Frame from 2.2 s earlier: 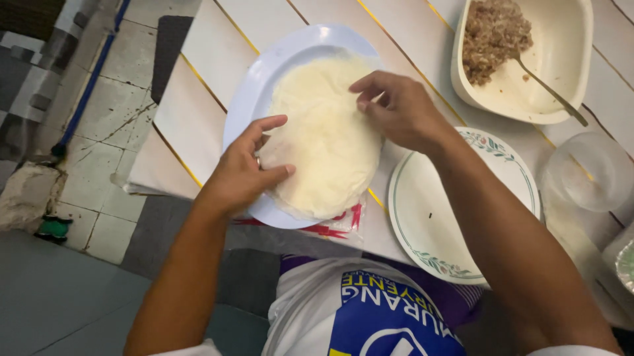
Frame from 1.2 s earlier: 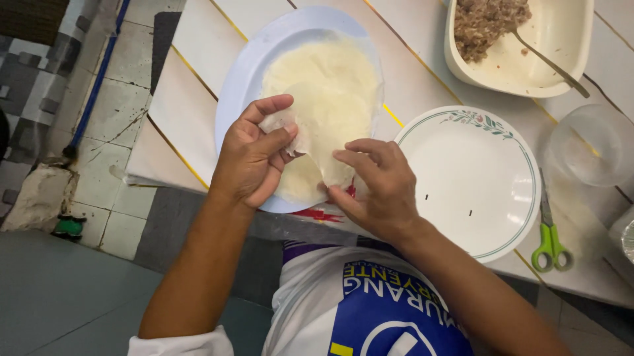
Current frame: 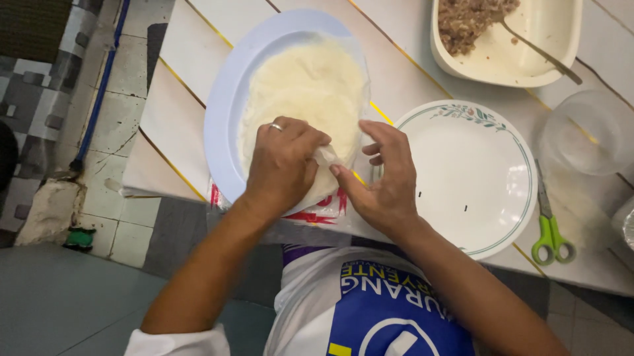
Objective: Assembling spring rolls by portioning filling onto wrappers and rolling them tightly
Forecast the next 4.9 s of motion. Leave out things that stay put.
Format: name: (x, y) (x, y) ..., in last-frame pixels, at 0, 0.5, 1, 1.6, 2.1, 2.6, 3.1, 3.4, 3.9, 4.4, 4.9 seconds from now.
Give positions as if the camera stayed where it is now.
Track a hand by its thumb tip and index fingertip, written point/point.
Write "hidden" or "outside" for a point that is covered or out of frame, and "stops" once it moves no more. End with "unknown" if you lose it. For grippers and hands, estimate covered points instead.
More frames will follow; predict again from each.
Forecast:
thin round spring roll wrapper: (309, 143) (317, 133) (317, 124) (313, 129) (311, 122) (292, 108) (276, 106) (273, 110) (274, 86) (284, 116) (282, 118)
left hand: (305, 153)/(328, 143) (304, 135)/(327, 128) (311, 132)/(322, 117) (286, 143)/(310, 132) (286, 133)/(300, 119) (272, 123)/(274, 99) (289, 111)/(269, 81) (272, 99)/(262, 108) (266, 101)/(263, 95) (287, 111)/(297, 101) (279, 106)/(291, 100)
right hand: (335, 164)/(365, 123) (328, 162)/(366, 110) (324, 155)/(367, 100) (345, 153)/(357, 102) (336, 138)/(356, 99) (326, 90)/(325, 85) (296, 77)/(296, 77) (294, 83)/(298, 47) (305, 121)/(304, 94) (299, 120)/(331, 71) (315, 120)/(331, 66)

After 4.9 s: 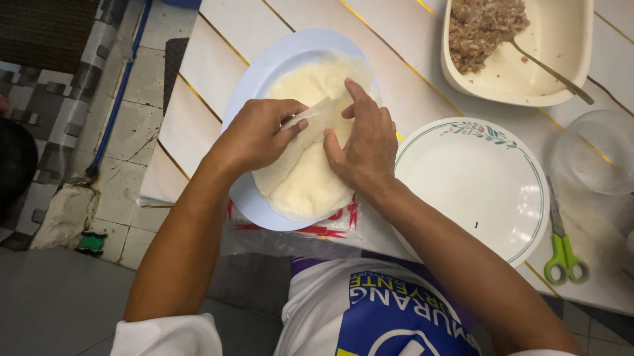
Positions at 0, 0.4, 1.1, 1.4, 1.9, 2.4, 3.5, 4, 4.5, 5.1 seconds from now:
thin round spring roll wrapper: (302, 133) (303, 133) (302, 130) (285, 129) (274, 127) (247, 114) (453, 199) (484, 214) (500, 216) (515, 227)
left hand: (300, 123)/(311, 117) (299, 124)/(311, 115) (286, 116)/(297, 105) (273, 110)/(280, 103) (260, 103)/(266, 100) (223, 89)/(233, 85) (425, 163)/(426, 161) (454, 196)/(449, 198) (501, 193)/(493, 194) (488, 194)/(480, 199)
right hand: (333, 136)/(351, 85) (332, 128)/(354, 74) (346, 122)/(355, 88) (350, 126)/(360, 89) (338, 129)/(335, 126) (333, 133)/(332, 120) (497, 199)/(500, 193) (535, 214)/(532, 214) (519, 216)/(527, 200) (550, 189)/(555, 197)

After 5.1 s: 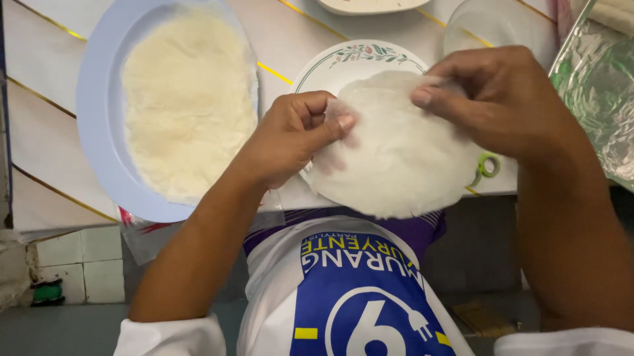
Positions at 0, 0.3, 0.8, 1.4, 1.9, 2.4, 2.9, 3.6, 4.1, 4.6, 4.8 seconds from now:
thin round spring roll wrapper: (391, 146) (357, 140) (365, 123) stops
left hand: (353, 119)/(351, 128) (331, 116)/(330, 112) (338, 105)/(320, 112) (335, 101)/(324, 107) (331, 111)/(324, 105) (333, 113)/(322, 111) (332, 112)/(320, 110) (325, 114)/(315, 111) (324, 115)/(314, 109) (317, 114)/(317, 104) (319, 113)/(320, 101)
right hand: (413, 96)/(421, 103) (368, 97)/(377, 106) (380, 80)/(381, 86) (384, 94)/(384, 66) (380, 90)/(382, 71) (388, 83)/(388, 70) (389, 96)/(390, 76) (392, 102)/(392, 76) (393, 92)/(396, 82) (406, 103)/(404, 90) (408, 102)/(406, 85)

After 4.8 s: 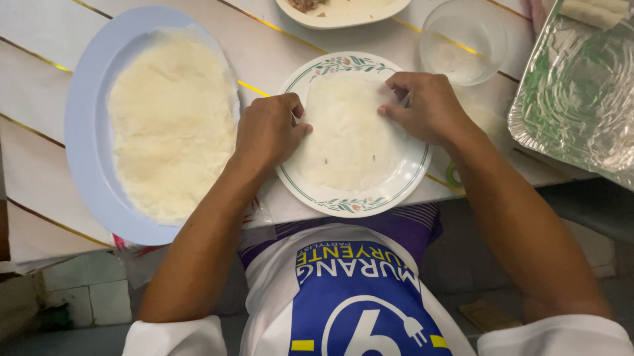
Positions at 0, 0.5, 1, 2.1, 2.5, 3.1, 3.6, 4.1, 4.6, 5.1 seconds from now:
gold fork: hidden hidden hidden hidden hidden outside outside outside (354, 3) (346, 3)
left hand: (300, 126)/(300, 115) (300, 126)/(298, 113) (296, 115)/(292, 96) (294, 130)/(294, 111) (279, 138)/(281, 120) (283, 152)/(285, 136) (274, 154)/(277, 138) (278, 156)/(281, 140) (284, 165)/(287, 148) (288, 171)/(290, 154)
right hand: (388, 109)/(385, 93) (391, 106)/(385, 83) (371, 113)/(368, 108) (406, 85)/(403, 77) (380, 110)/(382, 99) (384, 31)/(384, 21) outside outside/(383, 1) (380, 12)/(371, 12) (357, 9)/(351, 20)

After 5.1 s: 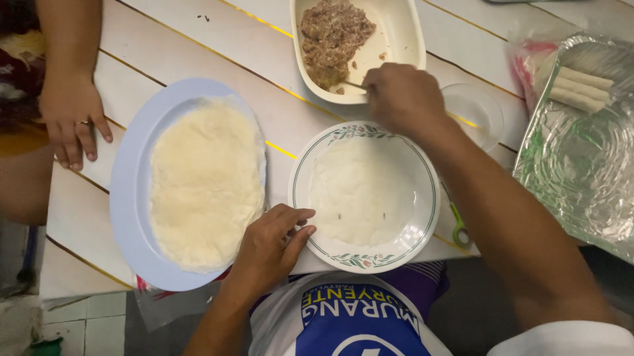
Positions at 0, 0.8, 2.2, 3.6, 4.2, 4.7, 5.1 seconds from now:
gold fork: (367, 89) (399, 119) (421, 205) (388, 69) (373, 77) (360, 80) (390, 90)
small portion of minced meat filling: (328, 77) (345, 110) (365, 215) stops
left hand: (310, 230)/(313, 214) (299, 208)/(302, 194) (369, 219)/(363, 213) (349, 225)/(346, 204) (349, 226)/(348, 207) (353, 229)/(352, 209) (339, 217)/(338, 198)
right hand: (375, 95)/(370, 101) (421, 127)/(414, 123) (448, 207)/(441, 202) (409, 70)/(395, 72) (388, 81)/(374, 81) (375, 84)/(365, 84) (404, 96)/(398, 92)

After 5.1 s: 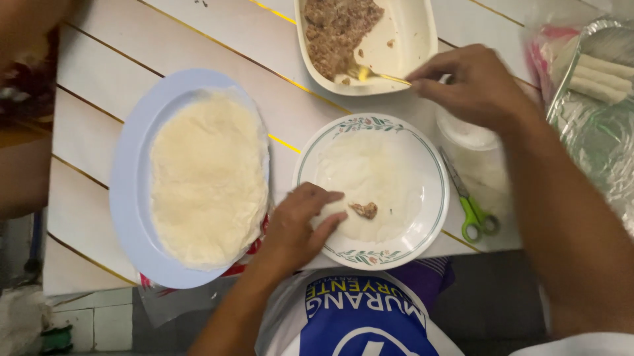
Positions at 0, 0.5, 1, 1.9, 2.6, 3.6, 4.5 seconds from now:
gold fork: (398, 80) (454, 193) (452, 203) (487, 196) (481, 199) (480, 203) (477, 207)
small portion of minced meat filling: (366, 210) (366, 210) hidden hidden (388, 211) stops
small portion of minced meat filling: (347, 68) (397, 200) (394, 210) hidden hidden hidden hidden
left hand: (343, 215)/(342, 195) (383, 213)/(391, 194) (394, 214)/(391, 212) (399, 230)/(406, 202) (391, 216)/(404, 200) (397, 222)/(393, 198) (396, 217)/(395, 209)
right hand: (413, 87)/(407, 82) (487, 199)/(473, 192) (479, 211)/(468, 204) (519, 204)/(510, 195) (511, 208)/(503, 198) (511, 215)/(500, 205) (511, 218)/(500, 207)

